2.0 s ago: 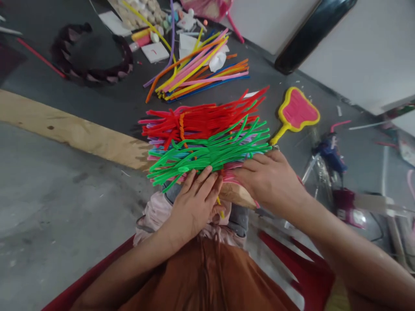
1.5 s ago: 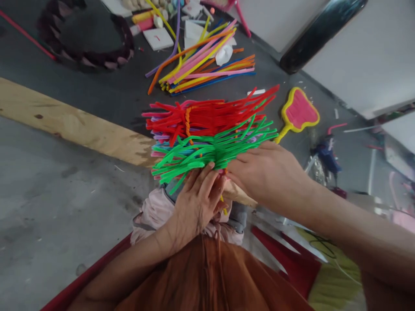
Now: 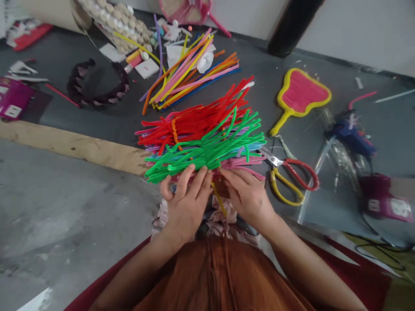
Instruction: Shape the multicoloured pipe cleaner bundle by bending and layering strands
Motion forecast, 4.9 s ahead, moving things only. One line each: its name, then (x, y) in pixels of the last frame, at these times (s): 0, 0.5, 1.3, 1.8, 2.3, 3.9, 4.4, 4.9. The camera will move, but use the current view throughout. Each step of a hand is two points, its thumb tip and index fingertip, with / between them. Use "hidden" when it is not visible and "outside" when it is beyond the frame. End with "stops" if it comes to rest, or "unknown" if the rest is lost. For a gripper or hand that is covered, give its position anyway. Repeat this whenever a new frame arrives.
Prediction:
left hand: (208, 187)/(213, 172) (208, 187)/(211, 175) (219, 198)/(215, 177) (219, 198)/(217, 178) (219, 199)/(218, 185) unknown
right hand: (230, 182)/(217, 171) (225, 186)/(214, 173) (241, 177)/(232, 175) (251, 171)/(248, 174) (203, 177)/(202, 179) (224, 178)/(217, 174) (227, 191)/(215, 176) (247, 174)/(235, 165)

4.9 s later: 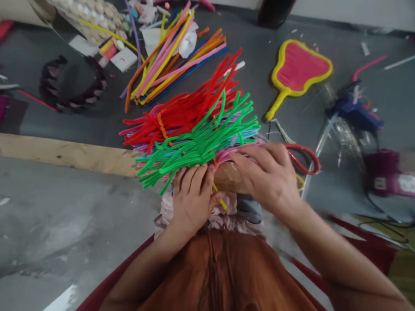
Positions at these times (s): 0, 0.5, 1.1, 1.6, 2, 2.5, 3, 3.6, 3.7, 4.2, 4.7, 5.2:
left hand: (220, 189)/(213, 166) (211, 188)/(216, 166) (212, 190)/(217, 171) (213, 191)/(211, 171) (214, 192)/(211, 175) (219, 194)/(215, 169) (220, 194)/(213, 167) (217, 192)/(216, 169) (217, 192)/(216, 171) (219, 191)/(208, 176) (215, 192)/(203, 166) (210, 230)/(214, 215)
right hand: (241, 165)/(227, 157) (228, 151)/(229, 163) (196, 160)/(205, 167) (211, 140)/(194, 125) (224, 172)/(214, 166) (222, 174)/(212, 167) (248, 174)/(239, 164) (220, 160)/(224, 161) (214, 165)/(217, 167) (171, 162)/(173, 168) (220, 182)/(211, 162) (218, 181)/(210, 162)

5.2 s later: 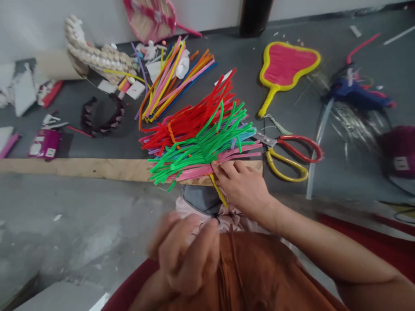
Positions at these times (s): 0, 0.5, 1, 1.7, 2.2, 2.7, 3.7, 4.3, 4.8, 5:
left hand: (210, 218)/(210, 203) (222, 188)/(212, 164) (221, 187)/(215, 164) (224, 186)/(217, 162) (208, 195)/(207, 182) (224, 188)/(208, 156) (222, 183)/(216, 158) (209, 184)/(199, 168) (227, 195)/(210, 159) (224, 201)/(209, 160)
right hand: (220, 179)/(212, 163) (232, 179)/(225, 162) (221, 177)/(218, 158) (221, 175)/(215, 165) (224, 183)/(211, 161) (230, 183)/(224, 163) (224, 171)/(222, 159) (224, 179)/(211, 160) (232, 176)/(216, 158) (250, 179)/(233, 167)

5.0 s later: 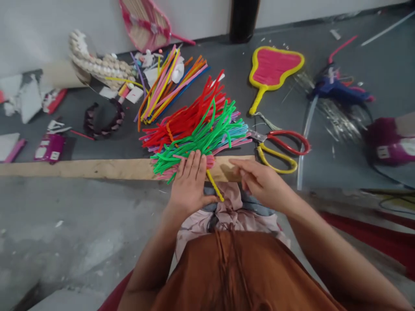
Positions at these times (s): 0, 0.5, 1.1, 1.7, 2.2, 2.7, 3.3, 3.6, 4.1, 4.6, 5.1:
multicoloured pipe cleaner bundle with yellow stem: (195, 135) (200, 130) (173, 94) (186, 69) (198, 143) (196, 146) (196, 146) (196, 147) (199, 146) (197, 145) (195, 147)
left hand: (220, 196)/(204, 156) (206, 173)/(202, 151) (137, 50)/(137, 79) (135, 6)/(148, 75) (224, 188)/(215, 163) (228, 189)/(219, 162) (222, 188)/(220, 164) (205, 196)/(205, 183) (235, 206)/(236, 181) (226, 190)/(212, 165) (206, 185)/(190, 165)
right hand: (242, 172)/(227, 162) (210, 192)/(215, 204) (218, 179)/(204, 179) (207, 118)/(192, 79) (238, 176)/(227, 166) (222, 166)/(221, 158) (228, 168)/(210, 159) (225, 172)/(212, 162) (222, 175)/(211, 164) (230, 170)/(211, 160) (215, 168)/(207, 150)

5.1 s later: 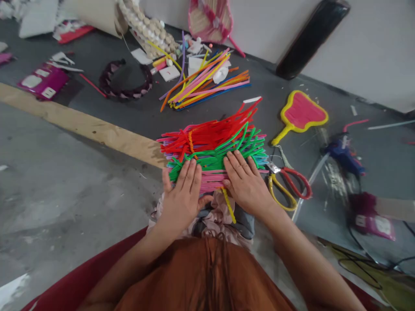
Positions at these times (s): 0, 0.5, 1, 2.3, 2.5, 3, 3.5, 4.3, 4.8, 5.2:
left hand: (211, 192)/(203, 166) (196, 175)/(202, 157) (196, 179)/(202, 164) (205, 188)/(212, 179) (199, 189)/(206, 186) (168, 189)/(173, 185) (214, 193)/(222, 181) (207, 188)/(216, 179) (205, 188)/(213, 186) (210, 186)/(216, 188)
right hand: (225, 179)/(223, 158) (225, 183)/(223, 163) (218, 191)/(215, 172) (227, 184)/(221, 169) (219, 189)/(215, 171) (215, 174)/(211, 157) (229, 167)/(226, 171) (227, 172)/(225, 176) (241, 174)/(239, 173) (231, 182)/(224, 177)

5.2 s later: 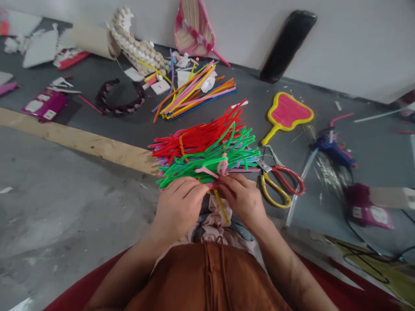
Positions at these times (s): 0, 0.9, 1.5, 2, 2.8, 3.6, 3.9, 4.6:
left hand: (202, 190)/(208, 191) (206, 201)/(214, 200) (209, 203)/(216, 188) (210, 196)/(217, 183) (205, 196)/(216, 186) (194, 218)/(198, 215) (206, 189)/(208, 181) (197, 195)/(196, 192)
right hand: (224, 184)/(217, 180) (222, 185)/(212, 179) (226, 182)/(214, 179) (232, 172)/(219, 161) (219, 187)/(192, 181) (211, 171)/(199, 158) (209, 171)/(200, 156) (205, 181)/(197, 161)

